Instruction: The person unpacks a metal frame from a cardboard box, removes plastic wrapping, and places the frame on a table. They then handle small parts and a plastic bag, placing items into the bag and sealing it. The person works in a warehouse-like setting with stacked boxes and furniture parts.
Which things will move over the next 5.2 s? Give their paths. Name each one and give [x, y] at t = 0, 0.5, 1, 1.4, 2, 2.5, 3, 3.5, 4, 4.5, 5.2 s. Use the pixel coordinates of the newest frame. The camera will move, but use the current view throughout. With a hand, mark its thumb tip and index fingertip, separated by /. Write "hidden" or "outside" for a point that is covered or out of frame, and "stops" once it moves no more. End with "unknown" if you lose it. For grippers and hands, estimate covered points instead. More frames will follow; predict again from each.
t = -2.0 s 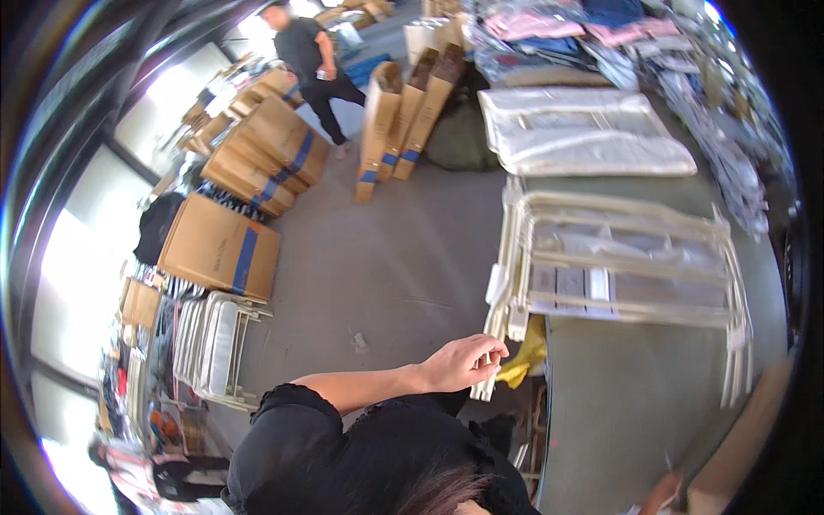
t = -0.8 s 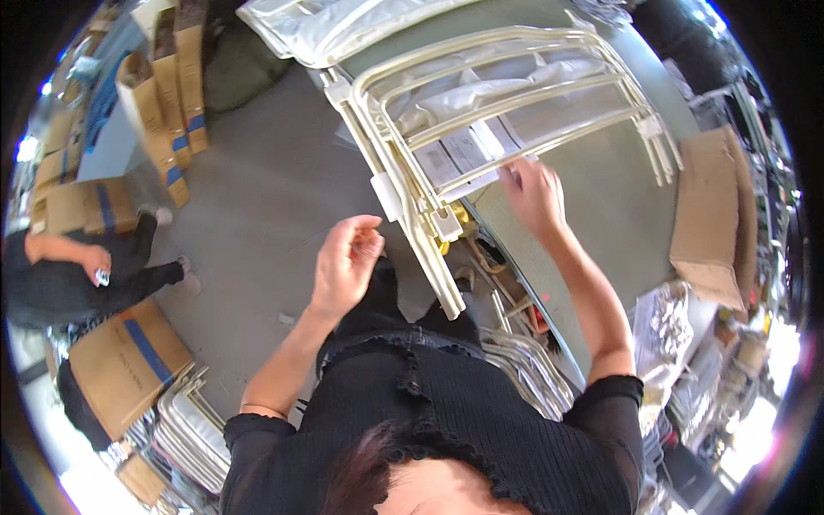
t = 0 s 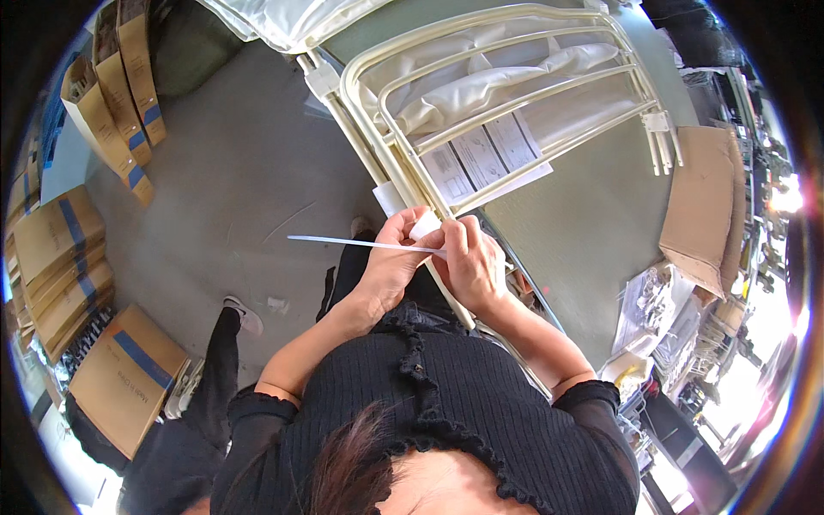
white zip tie: [367, 243] [392, 198] [416, 157] [472, 127] [502, 149] [604, 223] [494, 198] [562, 169] [478, 192] [387, 222] [418, 201]
white foam sleeve: [425, 225] [423, 198] [423, 202] [422, 199] stops
left hand: [439, 229]/[429, 210] [423, 203]/[395, 188] [414, 201]/[390, 200] [416, 197]/[402, 189] [425, 197]/[410, 182] [433, 195]/[435, 189] [402, 231]/[407, 224] [339, 222]/[342, 218] [369, 217]/[371, 210] [360, 245]/[365, 251] [406, 206]/[411, 204]
right hand: [430, 256]/[443, 229] [436, 195]/[450, 185] [455, 187]/[452, 185] [501, 154]/[496, 159] [530, 163]/[528, 160] [537, 211]/[546, 210] [526, 205]/[519, 194] [516, 175]/[520, 180] [435, 187]/[438, 190] [477, 178]/[473, 179] [450, 184]/[447, 184]

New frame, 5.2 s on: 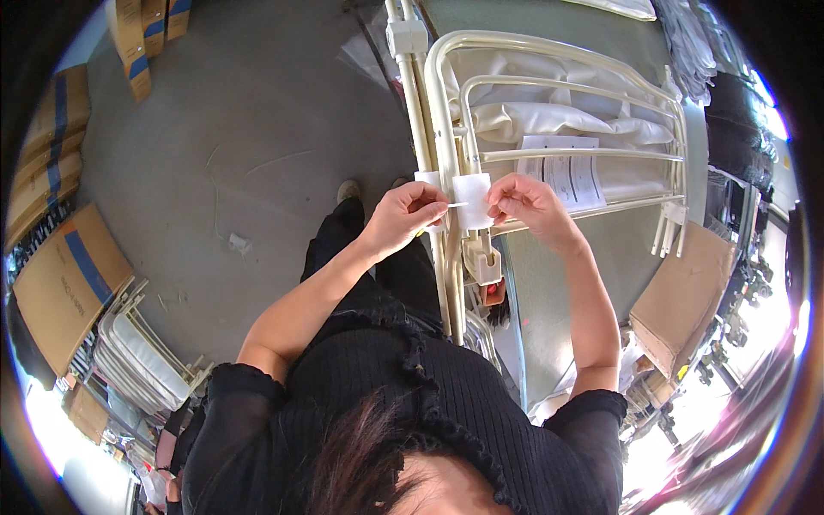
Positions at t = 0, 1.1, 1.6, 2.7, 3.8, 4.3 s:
left hand: [441, 205]/[445, 204] [453, 208]/[456, 208] [454, 205]/[456, 205] [491, 215]/[482, 205] [495, 203]/[480, 198] [497, 208]/[496, 193]
right hand: [497, 203]/[494, 201] [485, 208]/[483, 203] [482, 206]/[487, 191] [494, 198]/[499, 182] [491, 182]/[496, 166] [484, 166]/[480, 170]

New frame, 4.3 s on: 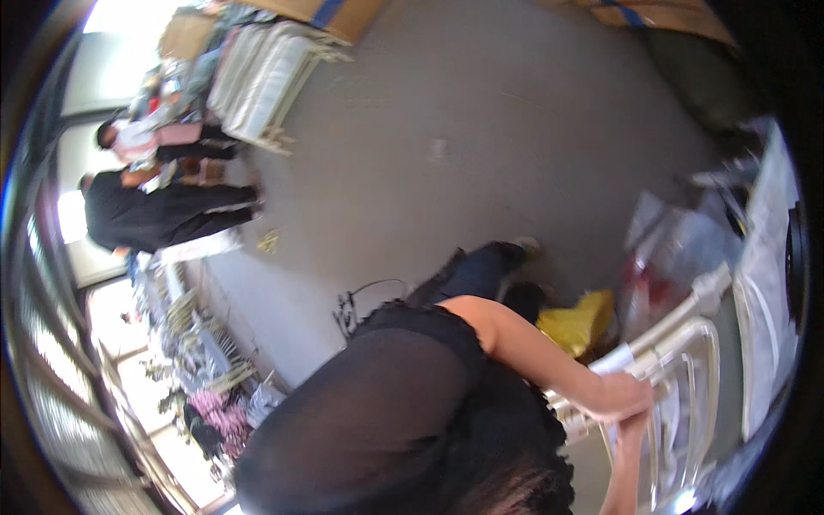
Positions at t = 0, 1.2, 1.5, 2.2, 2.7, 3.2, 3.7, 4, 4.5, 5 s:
folded cream metal frame with fabric: [663, 412] [663, 412] [663, 412] [663, 412] [651, 430] [649, 432] [596, 458] [588, 462] [603, 462] [576, 503]
white zip tie: hidden hidden hidden [604, 362] [625, 314] [607, 398] [644, 426] [677, 444] hidden hidden
white foam sleeve: hidden [621, 372] [620, 372] [614, 372] [628, 337] [609, 397] [633, 424] [663, 441] hidden hidden
left hand: [627, 412]/[633, 405] [611, 378]/[600, 366] [610, 376]/[596, 367] [621, 333]/[603, 335] [598, 334]/[595, 324] [563, 283]/[550, 294] [632, 271]/[613, 262] [692, 276]/[670, 270] [687, 467]/[698, 450] outside
right hand: [635, 380]/[631, 378] [607, 371]/[622, 378] [602, 375]/[618, 381] [589, 411]/[602, 424] [516, 394]/[520, 374] [579, 503]/[581, 511] [477, 500]/[472, 509] [459, 495]/[452, 501] outside outside

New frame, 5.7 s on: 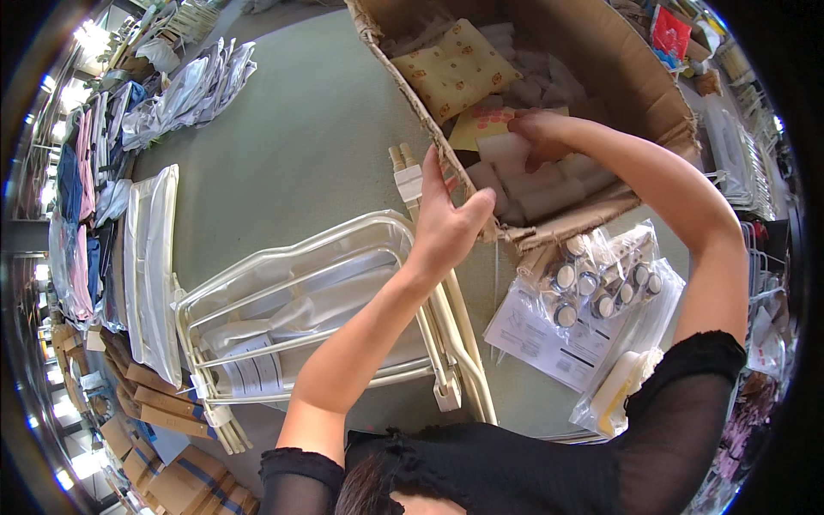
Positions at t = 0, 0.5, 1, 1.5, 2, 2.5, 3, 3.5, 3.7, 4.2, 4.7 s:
white foam sleeve: hidden [552, 35] outside [387, 430] [403, 427] [434, 329] [425, 345] [419, 356] [419, 358] [426, 363] [426, 361]
white foam sleeve: hidden [549, 76] [423, 135] [362, 415] [371, 429] [407, 357] [382, 371] [373, 374] [373, 380] [381, 387] [380, 385]
yellow sheet with red print: [484, 126] [540, 91] [541, 46] [547, 123] stops
left hand: [482, 193]/[444, 145] [504, 165]/[436, 105] [437, 116]/[409, 82] [392, 431]/[394, 387] [396, 418]/[404, 389] [431, 322]/[415, 310] [414, 348]/[416, 333] [403, 366]/[410, 341] [405, 371]/[412, 349] [418, 381]/[424, 358] [418, 380]/[425, 358]
right hand: [526, 166]/[505, 137] [556, 87]/[568, 81] [602, 39]/[631, 36] [396, 432]/[401, 408] [421, 418]/[405, 403] [442, 321]/[470, 317] [426, 339]/[443, 330] [423, 361]/[443, 357] [421, 373]/[445, 361] [431, 385]/[449, 362] [439, 370]/[450, 349]

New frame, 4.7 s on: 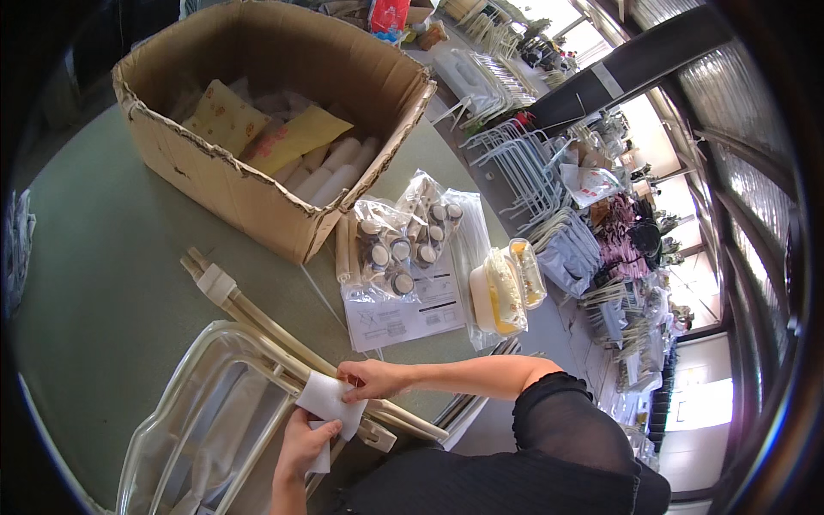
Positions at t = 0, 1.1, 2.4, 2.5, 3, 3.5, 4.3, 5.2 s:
white foam sleeve: [332, 403] [322, 397] [351, 404] stops
white foam sleeve: [319, 454] [306, 458] [376, 439] [372, 429] [369, 413] [362, 369] [332, 345] [346, 348]
left hand: [341, 424]/[328, 404] [313, 427]/[299, 410] [368, 452]/[354, 442] [366, 441]/[351, 429] [363, 414]/[347, 397] [361, 362]/[353, 345] [333, 337]/[324, 328] [346, 340]/[336, 336]
right hand: [348, 403]/[340, 381] [320, 386]/[315, 343] [383, 449]/[380, 418] [380, 438]/[379, 406] [371, 418]/[367, 382] [355, 403]/[373, 342] [342, 376]/[337, 318] [354, 380]/[352, 320]

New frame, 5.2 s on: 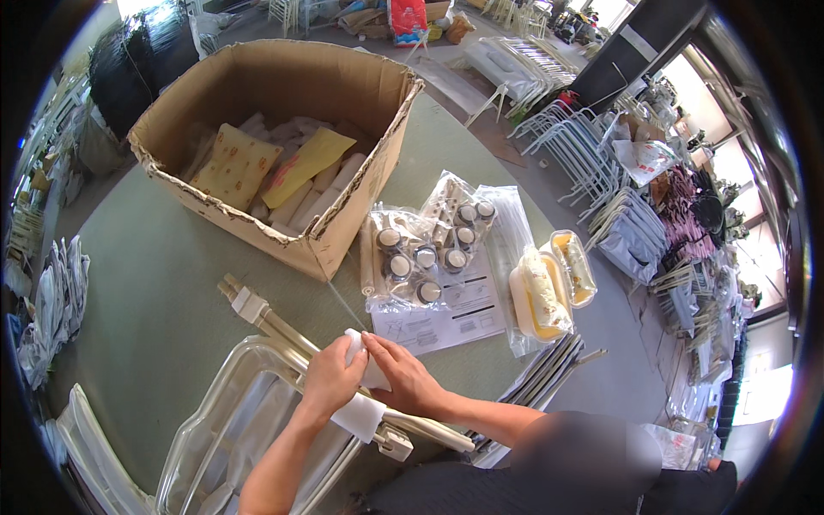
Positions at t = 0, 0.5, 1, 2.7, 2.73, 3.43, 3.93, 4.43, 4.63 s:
folded cream metal frame with fabric: [245, 444] [245, 444] [245, 444] [245, 444] [245, 444] [276, 446] [276, 451] [276, 458] [274, 459]
white foam sleeve: [364, 359] [362, 360] [363, 362] [364, 335] [363, 335] [381, 333] [364, 350] [353, 376] [367, 382]
left hand: [363, 352]/[356, 348] [362, 350]/[352, 350] [363, 353]/[352, 355] [363, 323]/[358, 330] [362, 323]/[356, 330] [332, 349]/[316, 351] [329, 347]/[313, 358] stops

